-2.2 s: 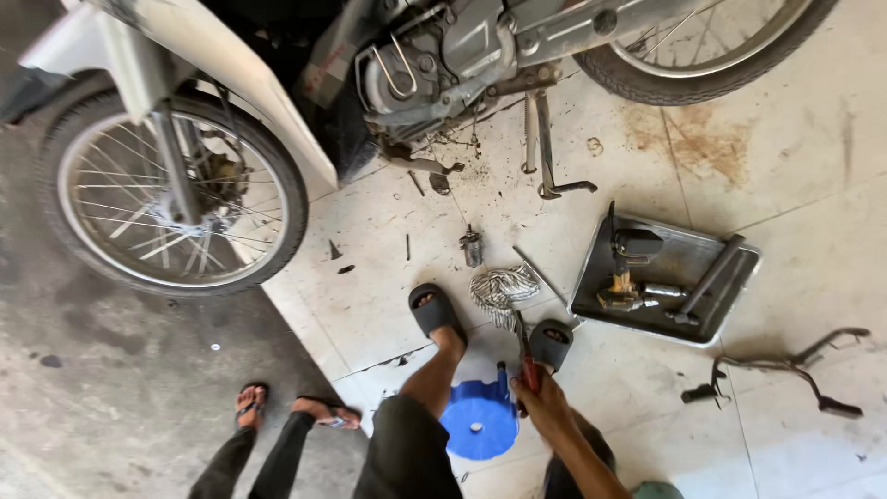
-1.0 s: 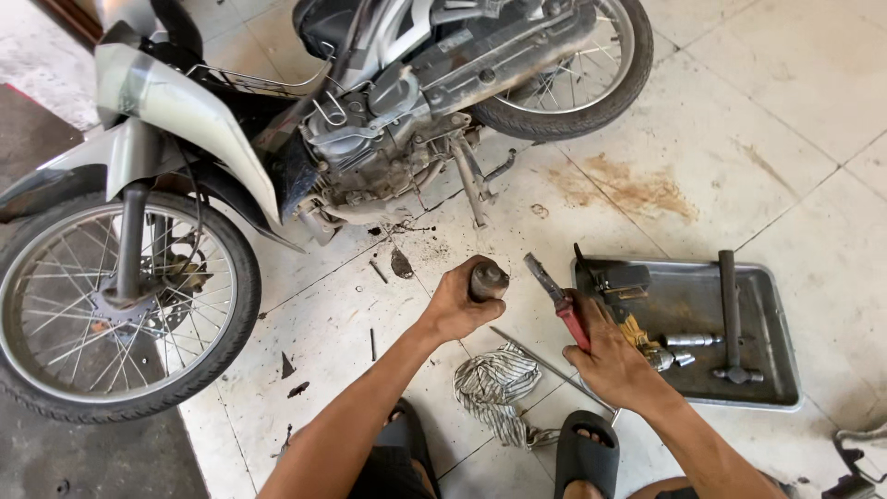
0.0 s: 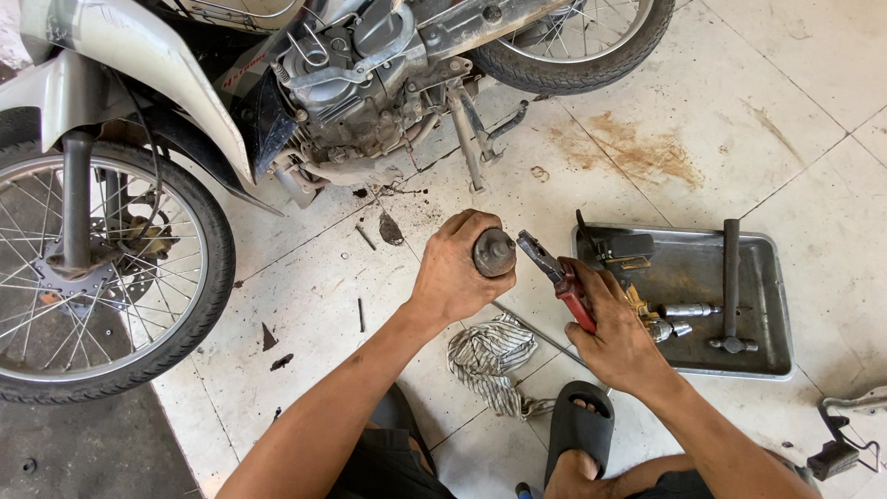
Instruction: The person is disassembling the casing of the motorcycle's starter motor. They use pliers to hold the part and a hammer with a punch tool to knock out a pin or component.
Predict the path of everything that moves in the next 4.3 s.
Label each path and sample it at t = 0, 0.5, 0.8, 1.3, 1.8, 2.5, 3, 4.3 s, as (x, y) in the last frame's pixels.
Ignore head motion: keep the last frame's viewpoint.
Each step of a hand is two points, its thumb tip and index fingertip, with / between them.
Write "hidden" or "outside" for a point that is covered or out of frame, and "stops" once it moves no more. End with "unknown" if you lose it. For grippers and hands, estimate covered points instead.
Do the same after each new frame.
cylindrical metal starter motor: (493, 252) (488, 259) (492, 264) (497, 290) (493, 293) (498, 306) (492, 317) (492, 330)
red-handled pliers: (561, 280) (560, 281) (560, 285) (567, 312) (567, 303) (573, 314) (569, 332) (573, 346)
left hand: (515, 270)/(500, 240) (510, 286)/(503, 252) (511, 289)/(507, 256) (519, 323)/(513, 289) (514, 321)/(511, 280) (511, 320)/(514, 286) (498, 360)/(522, 323) (496, 380)/(522, 350)
right hand: (572, 335)/(564, 266) (584, 332)/(567, 258) (587, 334)/(570, 267) (588, 328)/(575, 296) (589, 343)/(572, 268) (581, 337)/(580, 290) (587, 344)/(573, 291) (587, 358)/(572, 307)

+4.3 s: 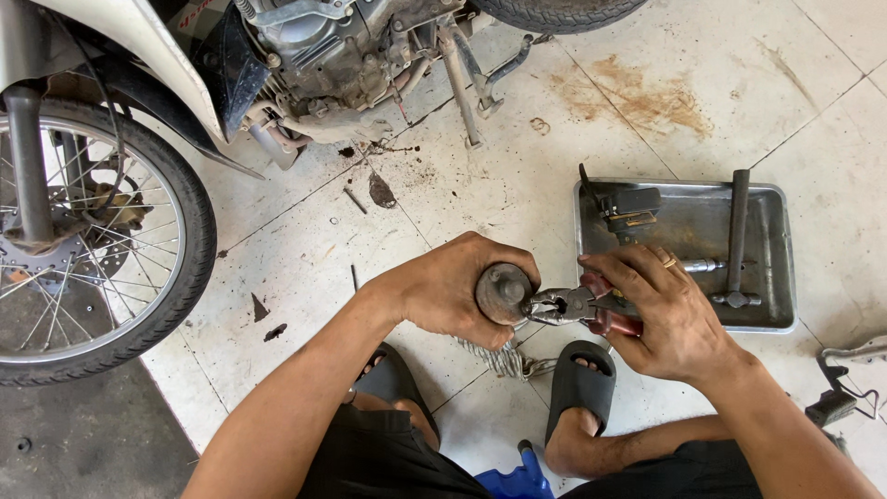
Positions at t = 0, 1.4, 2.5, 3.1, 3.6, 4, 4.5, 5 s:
cylindrical metal starter motor: (502, 292) (525, 242) (467, 213) (468, 218) (482, 233) (480, 236) (497, 225) (501, 230)
red-handled pliers: (585, 306) (567, 283) (576, 329) (570, 346) (570, 349) (568, 348) (581, 310) (562, 280)
left hand: (505, 346)/(533, 313) (525, 233)/(525, 217) (508, 214)/(513, 224) (517, 243)/(520, 257) (525, 254)/(532, 272) (522, 248)/(531, 267) (520, 224)/(523, 211) (519, 259)/(502, 230)
right hand: (600, 319)/(585, 265) (581, 338)/(579, 273) (597, 406)/(559, 349) (618, 429)/(551, 360) (619, 421)/(563, 378) (616, 421)/(551, 370) (600, 385)/(568, 362) (587, 340)/(565, 323)

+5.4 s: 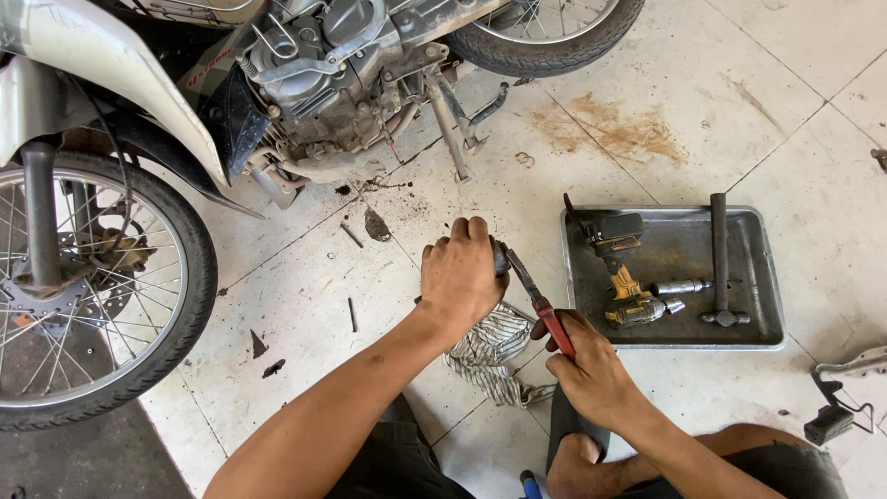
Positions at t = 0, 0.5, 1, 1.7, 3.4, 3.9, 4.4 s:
cylindrical metal starter motor: (488, 261) (474, 253) (478, 262) (492, 257) (396, 325) (407, 305) (445, 334)
red-handled pliers: (539, 302) (541, 292) (544, 297) (577, 292) (525, 286) stops
metal T-handle wrench: (581, 328) (581, 328) (581, 328) (581, 328) (561, 354) (585, 334) (610, 313)
left hand: (493, 282)/(476, 244) (491, 248)/(486, 228) (496, 262)/(494, 238) (502, 291)/(486, 269) (418, 337)/(396, 317) (421, 318)/(404, 293) (441, 331)/(447, 329)
right hand: (560, 366)/(538, 348) (545, 348)/(535, 320) (549, 342)/(541, 319) (554, 341)/(553, 324) (580, 354)/(584, 364) unknown

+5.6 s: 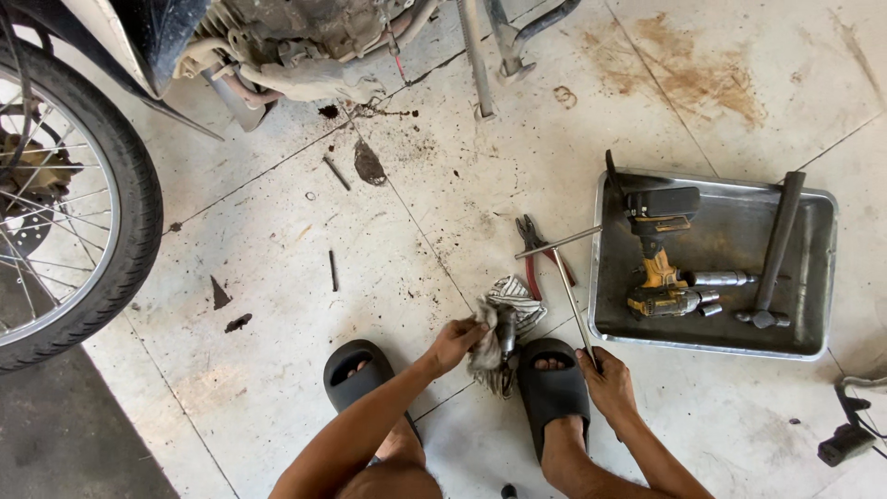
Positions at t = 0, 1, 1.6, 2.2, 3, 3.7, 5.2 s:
cylindrical metal starter motor: (504, 333) (467, 282) (425, 257) (424, 262) (426, 249) (417, 242) (409, 235)
striped rag: (499, 324) (501, 304) (411, 259) (410, 266) (411, 255) (402, 249) (395, 243)
metal T-handle wrench: (570, 291) (573, 272) (522, 289) (526, 282) (543, 282) (541, 307) (487, 285)
left hand: (489, 331)/(494, 345) (495, 317)/(475, 280) (439, 283)/(428, 241) (437, 287)/(425, 247) (437, 272)/(426, 230) (435, 262)/(419, 224) (430, 256)/(413, 218)
right hand: (580, 358)/(586, 381) (608, 358)/(596, 363) (612, 359)/(607, 332) (600, 348)/(592, 324) (608, 336)/(605, 319) (611, 343)/(607, 323) (596, 345)/(592, 317)

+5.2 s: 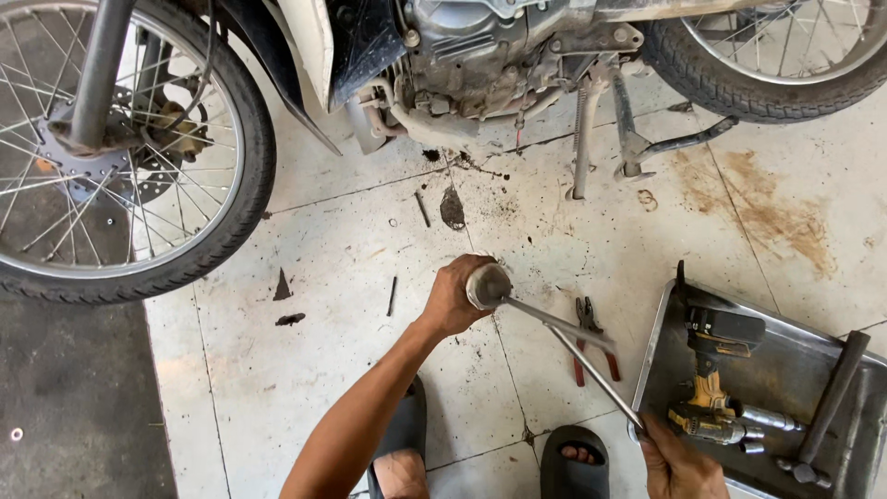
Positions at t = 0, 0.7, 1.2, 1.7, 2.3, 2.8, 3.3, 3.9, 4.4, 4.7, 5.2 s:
cylindrical metal starter motor: (488, 286) (487, 288) (491, 285) (489, 290) (489, 288) (485, 290) (496, 267) (522, 217) (499, 228) stops
red-handled pliers: (592, 340) (592, 340) (592, 340) (592, 340) (592, 340) (592, 340) (592, 330) (745, 268) (604, 317) (588, 325) (583, 305)
striped rag: (473, 290) (472, 291) (475, 288) (473, 292) (474, 291) (476, 301) (487, 292) (508, 237) (481, 234) (483, 238) (489, 238)
metal T-handle wrench: (583, 360) (638, 393) (611, 384) (633, 406) (611, 369) (648, 309) (647, 267) stops
left hand: (501, 311)/(498, 272) (493, 317)/(495, 278) (498, 312)/(497, 274) (498, 312)/(498, 278) (497, 309)/(497, 274) (493, 326)/(485, 289) (523, 307)/(504, 272) (553, 271)/(530, 219) (505, 281)/(498, 220) stops
right hand: (647, 448)/(647, 418) (651, 458)/(648, 431) (652, 440)/(642, 428) (641, 445)/(636, 427) (661, 448)/(660, 428) (634, 365)/(633, 358) (569, 365)/(601, 340) (650, 314)/(646, 304) (577, 377)/(583, 291) (567, 381)/(575, 292) (569, 372)/(574, 284)

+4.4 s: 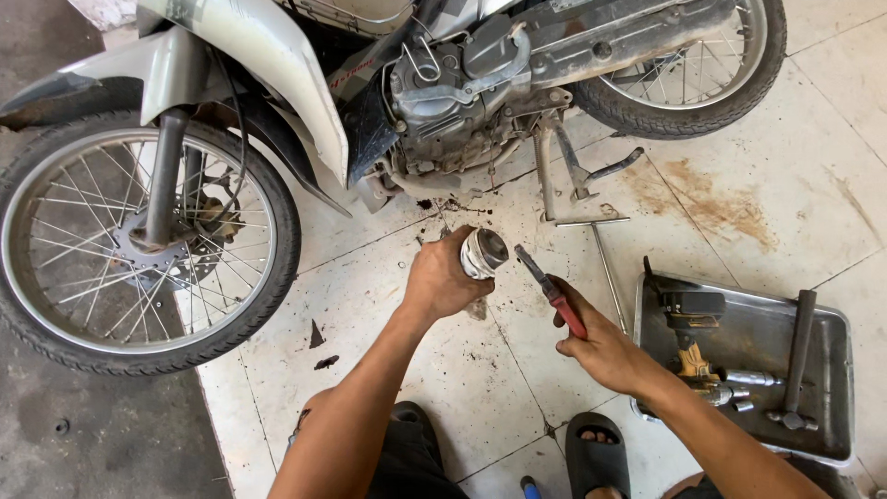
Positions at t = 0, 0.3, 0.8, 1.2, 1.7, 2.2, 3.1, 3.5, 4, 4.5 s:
striped rag: (471, 259) (473, 262) (478, 261) (477, 261) (479, 262) (481, 266) (483, 259) stops
left hand: (494, 290)/(482, 247) (496, 289)/(482, 250) (495, 286)/(481, 248) (493, 285)/(480, 247) (494, 287)/(480, 250) (497, 295)/(481, 258) (485, 281)/(477, 244) (475, 273)/(480, 240) (472, 265)/(480, 233) (473, 271)/(477, 230)
right hand: (561, 353)/(556, 290) (554, 357)/(550, 291) (555, 350)/(548, 285) (555, 350)/(546, 286) (561, 346)/(550, 289) (569, 340)/(552, 293) (553, 360)/(542, 335) (549, 359)/(544, 342) (542, 344)/(532, 315) (548, 347)/(542, 294)

